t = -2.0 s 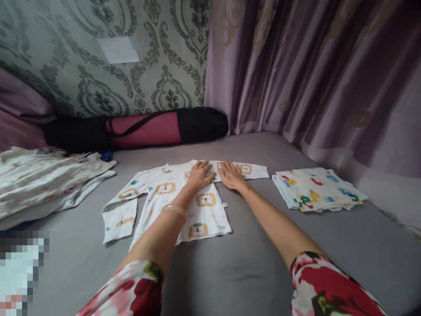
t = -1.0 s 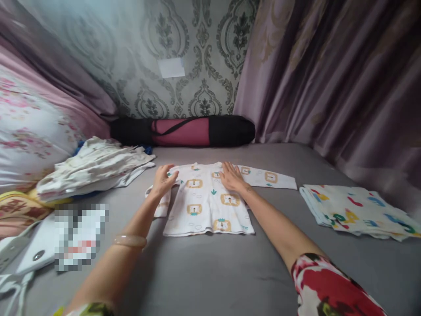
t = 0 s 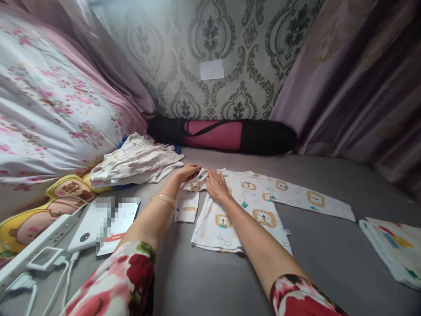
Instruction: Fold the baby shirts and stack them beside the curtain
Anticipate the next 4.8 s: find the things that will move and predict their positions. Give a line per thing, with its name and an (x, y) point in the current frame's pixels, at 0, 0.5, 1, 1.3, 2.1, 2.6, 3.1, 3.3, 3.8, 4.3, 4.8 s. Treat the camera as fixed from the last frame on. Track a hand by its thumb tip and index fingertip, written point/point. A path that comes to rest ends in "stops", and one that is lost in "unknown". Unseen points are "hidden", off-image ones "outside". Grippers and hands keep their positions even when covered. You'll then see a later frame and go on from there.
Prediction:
left hand: (203, 169)/(202, 172) (184, 183)/(179, 177) (164, 169)/(159, 168) (163, 172)/(161, 172) (206, 179)/(206, 174) (176, 181)/(172, 174) (185, 191)/(180, 194) (198, 208)/(190, 219) (204, 229)/(194, 233) (203, 235)/(192, 232) (209, 203)/(203, 204)
right hand: (207, 178)/(208, 171) (208, 178)/(208, 171) (204, 179)/(207, 170) (202, 180)/(206, 171) (204, 182)/(206, 172) (201, 179)/(205, 171) (283, 220)/(285, 231) (288, 244)/(293, 253) (290, 249)/(290, 252) (293, 253)/(291, 251) (292, 253)/(290, 247)

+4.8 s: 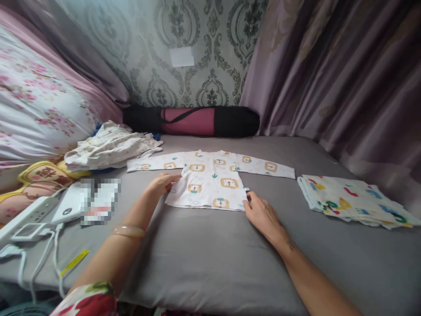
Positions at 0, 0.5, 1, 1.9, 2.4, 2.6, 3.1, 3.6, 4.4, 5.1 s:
left hand: (184, 175)/(179, 177) (178, 174)/(176, 167) (177, 163)/(180, 163) (231, 194)/(231, 192) (250, 212)/(248, 212) (249, 209)/(249, 213) (251, 208)/(251, 212) (209, 182)/(212, 176) (190, 194)/(188, 182) (208, 190)/(209, 181)
right hand: (246, 201)/(247, 199) (246, 201)/(246, 197) (247, 200)/(247, 196) (248, 173)/(245, 171) (248, 170)/(243, 171) (249, 168)/(245, 169) (250, 166)/(246, 166) (216, 174)/(218, 166) (228, 193)/(229, 181) (210, 184)/(210, 176)

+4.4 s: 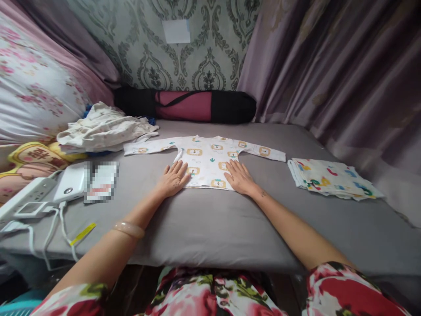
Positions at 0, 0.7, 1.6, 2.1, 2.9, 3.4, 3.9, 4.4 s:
left hand: (189, 175)/(187, 165) (206, 172)/(207, 164) (188, 186)/(189, 173) (190, 187)/(190, 173) (225, 122)/(229, 134) (249, 114)/(249, 116) (238, 108)/(238, 108) (201, 137)/(200, 139)
right hand: (225, 174)/(226, 164) (208, 167)/(208, 160) (237, 188)/(231, 182) (279, 155)/(282, 155) (267, 128)/(270, 125) (251, 122)/(251, 118) unknown

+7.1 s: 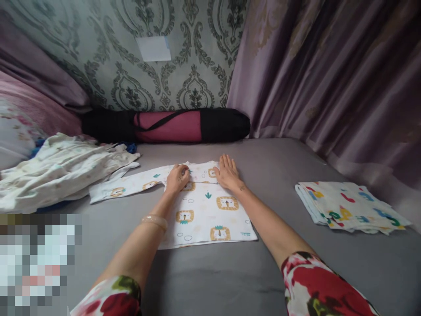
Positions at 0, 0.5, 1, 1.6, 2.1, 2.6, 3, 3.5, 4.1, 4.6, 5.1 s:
left hand: (186, 171)/(189, 169) (183, 171)/(188, 168) (174, 167)/(177, 162) (103, 186)/(93, 191) (89, 165)/(91, 167) unknown
right hand: (215, 167)/(221, 158) (216, 169)/(225, 161) (203, 171)/(204, 160) (179, 179)/(181, 170) (166, 178)/(169, 173) (157, 188)/(166, 165) (162, 181)/(169, 161) (221, 156)/(203, 161) (211, 167)/(210, 160) (215, 169)/(212, 167) (215, 166)/(211, 166)

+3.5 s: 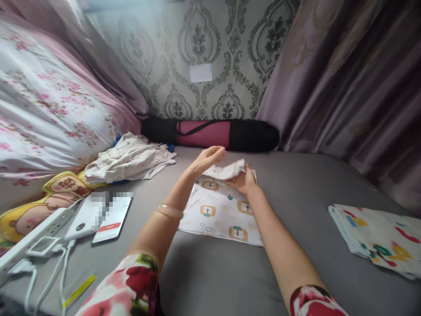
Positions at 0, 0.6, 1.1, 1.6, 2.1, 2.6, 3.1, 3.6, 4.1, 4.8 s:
left hand: (221, 150)/(223, 151) (196, 179)/(199, 175) (193, 184)/(195, 181) (201, 165)/(200, 170) (200, 166)/(198, 168) (191, 163)/(192, 163) (216, 178)/(210, 169) (210, 177)/(205, 171) (201, 184)/(201, 177) (195, 184)/(193, 175)
right hand: (246, 164)/(229, 166) (236, 173)/(235, 167) (239, 176)/(236, 174) (239, 172)/(235, 173) (240, 175)/(239, 176) (241, 172)/(240, 169) (224, 179)/(228, 172) (229, 178)/(236, 172) (233, 179)/(232, 171) (216, 174)/(217, 165)

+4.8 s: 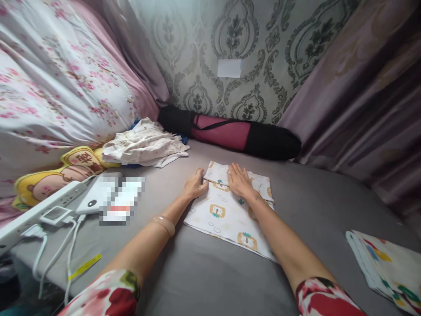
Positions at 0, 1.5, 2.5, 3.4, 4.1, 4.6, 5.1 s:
white lion-print baby shirt: (234, 204) (234, 204) (234, 204) (234, 203) (237, 202) (238, 237) (234, 216)
left hand: (206, 181)/(205, 171) (211, 185)/(212, 178) (228, 262)/(240, 246) unknown
right hand: (230, 175)/(231, 166) (247, 181)/(252, 174) (251, 279)/(240, 249) (290, 265)/(272, 255) (298, 259)/(281, 247) outside/(300, 315) (291, 229)/(286, 226)

